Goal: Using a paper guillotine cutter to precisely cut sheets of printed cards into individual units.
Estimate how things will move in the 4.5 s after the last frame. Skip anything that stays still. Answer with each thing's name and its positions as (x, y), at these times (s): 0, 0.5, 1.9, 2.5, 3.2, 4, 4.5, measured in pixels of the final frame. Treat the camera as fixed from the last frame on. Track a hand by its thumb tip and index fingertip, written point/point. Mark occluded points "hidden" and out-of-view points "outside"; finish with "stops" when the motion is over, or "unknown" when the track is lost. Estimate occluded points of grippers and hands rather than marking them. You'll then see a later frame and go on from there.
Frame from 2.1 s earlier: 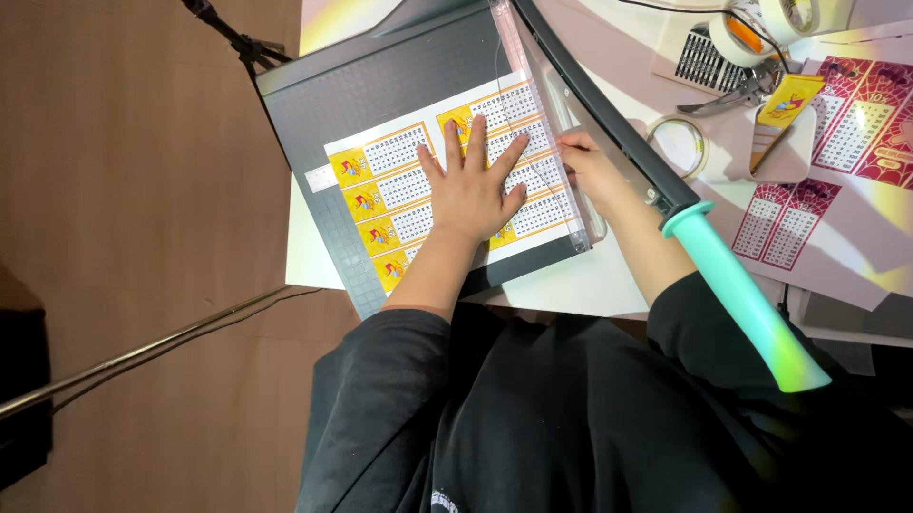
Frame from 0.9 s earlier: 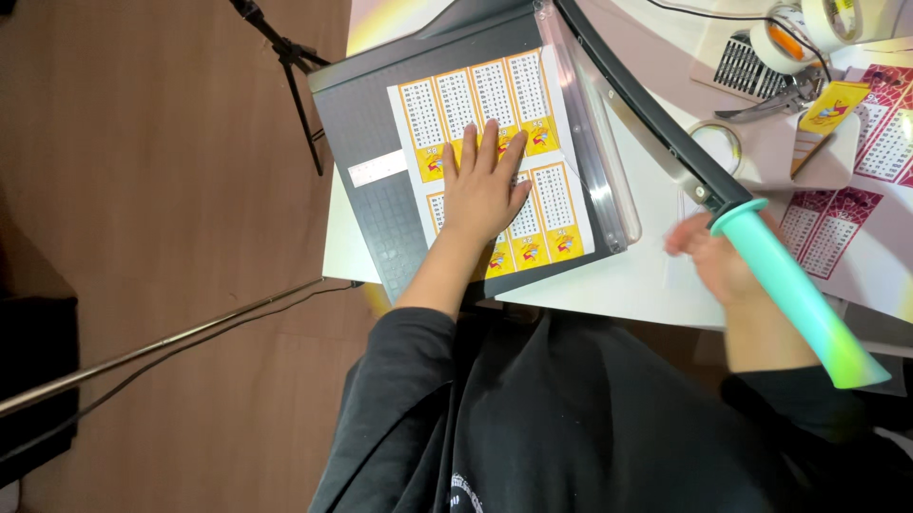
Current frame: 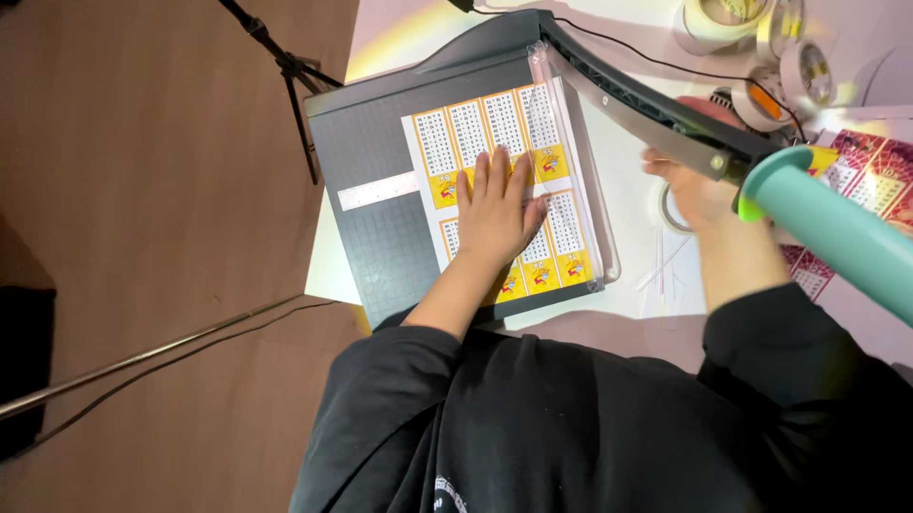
left hand: (543, 201)/(524, 158) (547, 177)/(538, 134) unknown
right hand: (698, 120)/(685, 105) (552, 72)/(555, 78) (544, 72)/(565, 64) (566, 170)/(574, 149) (593, 256)/(594, 234) (593, 255)/(595, 244) (594, 256)/(596, 246)

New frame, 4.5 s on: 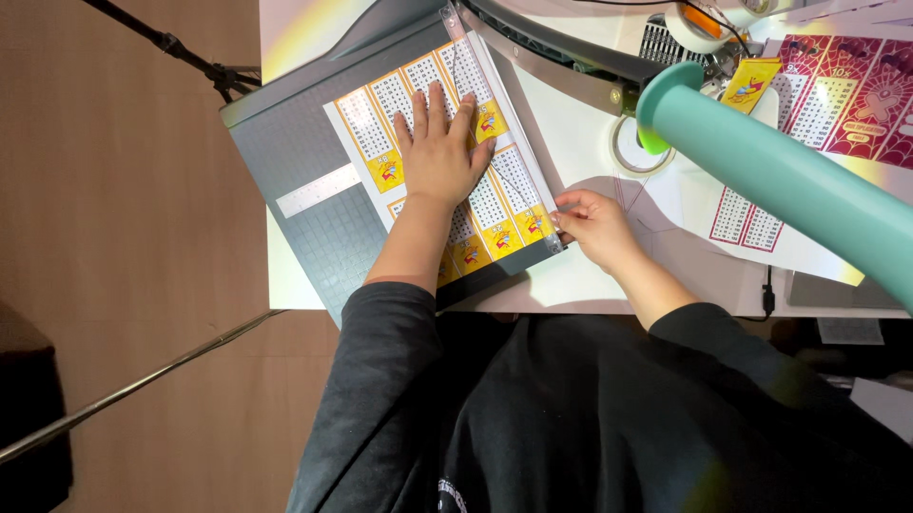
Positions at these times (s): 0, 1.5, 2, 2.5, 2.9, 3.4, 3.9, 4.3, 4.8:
yellow printed card sheet: (442, 161) (439, 163) (438, 165) (438, 165) (437, 166) (402, 188) (424, 236) (435, 204) (439, 193)
guillotine blade arm with teal handle: (663, 98) (597, 226) (571, 231) (560, 229) (628, 198) (644, 149) stops
left hand: (491, 139)/(469, 96) (493, 138)/(470, 94) (493, 140)/(470, 95) (493, 139)/(469, 95) (492, 138)/(468, 90) (405, 169)/(362, 152) (445, 253)/(432, 215) (463, 201)/(450, 148) (490, 175)/(457, 128)
right hand: (552, 217)/(553, 206) (631, 277)/(618, 229) (600, 283)/(591, 250) (590, 282)/(585, 247) (718, 224)/(686, 211) (460, 273)/(462, 242) (473, 196)/(468, 174) (592, 220)/(607, 189) (645, 259)/(676, 212)

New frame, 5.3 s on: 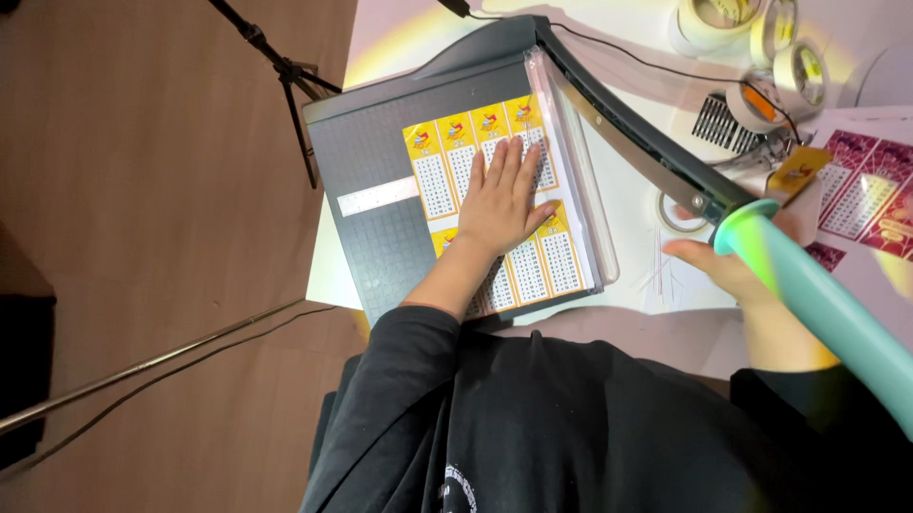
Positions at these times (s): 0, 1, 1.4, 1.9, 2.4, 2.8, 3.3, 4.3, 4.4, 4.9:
yellow printed card sheet: (499, 209) (505, 205) (507, 202) (508, 202) (507, 204) (505, 199) (506, 192) stops
guillotine blade arm with teal handle: (736, 214) (736, 214) (736, 214) (736, 214) (736, 214) (736, 214) (736, 214) (736, 214) (736, 214) (674, 270)
left hand: (553, 207)/(532, 150) (547, 165)/(530, 120) (546, 163)/(530, 121) (546, 164)/(529, 121) (544, 165)/(528, 122) (545, 167)/(528, 119) (547, 161)/(528, 114) stops
right hand: (671, 240)/(700, 204) (540, 84)/(554, 88) (549, 79)/(560, 81) (557, 76)/(563, 76) (555, 75)/(557, 73) (575, 160)/(569, 152) (595, 261)/(589, 261) (701, 224)/(690, 192) (838, 264)/(785, 199) (709, 349)/(693, 305)

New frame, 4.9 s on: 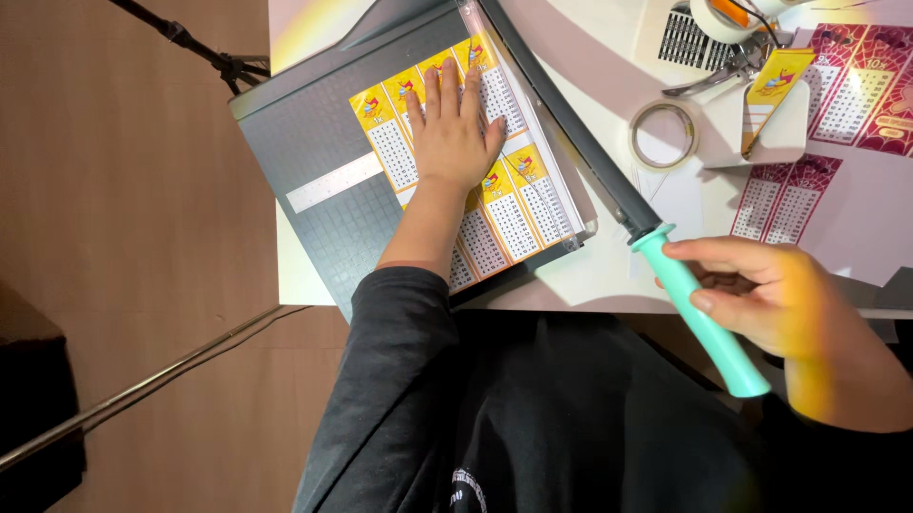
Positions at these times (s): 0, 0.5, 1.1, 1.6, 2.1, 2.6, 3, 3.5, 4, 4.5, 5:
yellow printed card sheet: (465, 160) (466, 160) (462, 162) (462, 160) (462, 163) (460, 160) (501, 150) (518, 137) stops
guillotine blade arm with teal handle: (641, 221) (626, 229) (599, 231) (588, 230) (625, 230) (677, 185) stops
left hand: (501, 120)/(472, 70) (503, 119)/(474, 70) (503, 118)/(474, 71) (503, 118)/(475, 70) (501, 118)/(472, 68) (443, 104)/(381, 93) (480, 154)/(425, 135) (483, 158)/(491, 127) (485, 164)/(493, 131) (484, 157)/(493, 128) (485, 156)/(493, 130)
right hand: (693, 298)/(671, 253) (669, 307)/(653, 268) (631, 305)/(618, 274) (618, 299)/(608, 273) (676, 306)/(662, 265) (623, 190)/(614, 182) (577, 157)/(578, 133) (608, 105)/(601, 83) (600, 74)/(602, 53) stops

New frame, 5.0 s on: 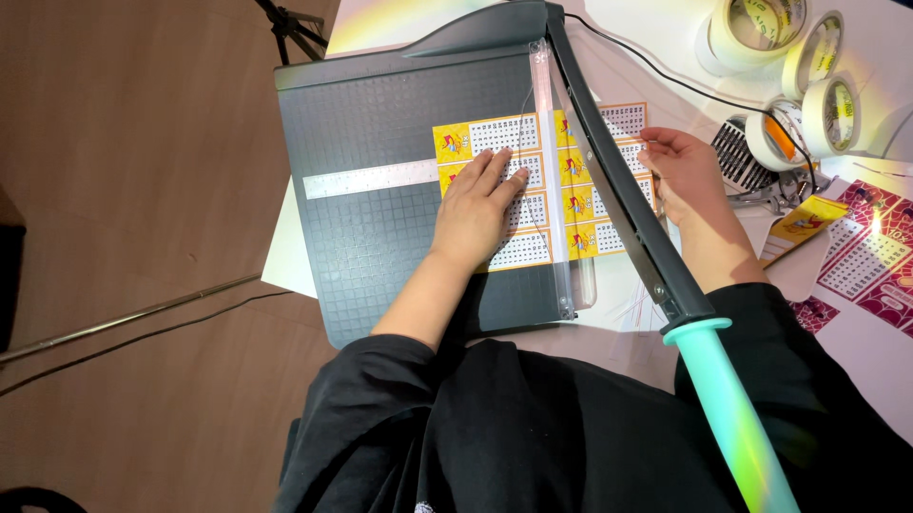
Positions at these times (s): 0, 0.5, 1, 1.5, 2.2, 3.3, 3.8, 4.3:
left hand: (508, 197)/(524, 175) (511, 196)/(524, 174) (509, 199)/(522, 173) (526, 203)/(525, 170) stops
right hand: (637, 148)/(646, 128) (634, 148)/(642, 129) (637, 150)/(642, 134) (645, 172)/(660, 132) stops

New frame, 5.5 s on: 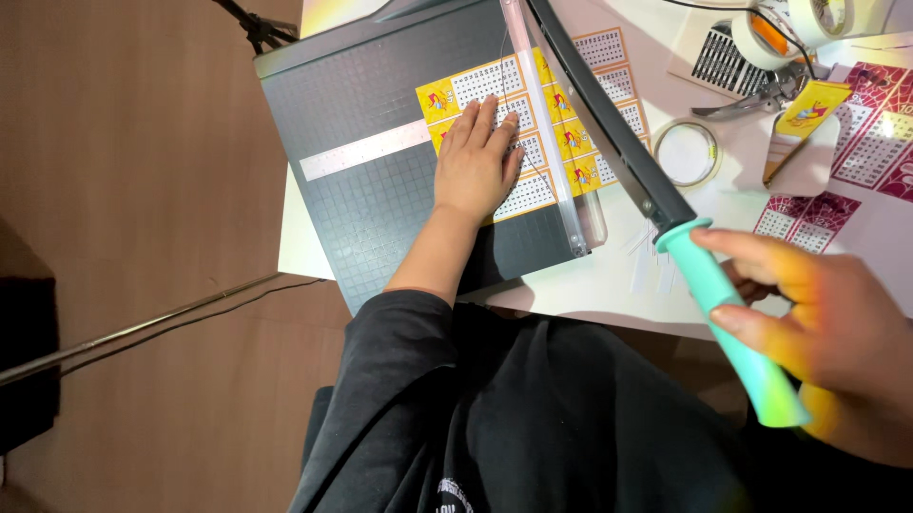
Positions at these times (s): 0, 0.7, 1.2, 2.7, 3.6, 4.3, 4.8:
yellow printed card sheet: (534, 131) (538, 129) (538, 128) (506, 138) stops
guillotine blade arm with teal handle: (672, 215) (633, 239) (621, 242) (700, 198) stops
right hand: (728, 317)/(700, 237) (660, 327)/(656, 274) (644, 327)/(641, 278) (728, 167)/(713, 136) (546, 50)/(544, 31) (538, 55)/(541, 49) (539, 56)/(542, 44)

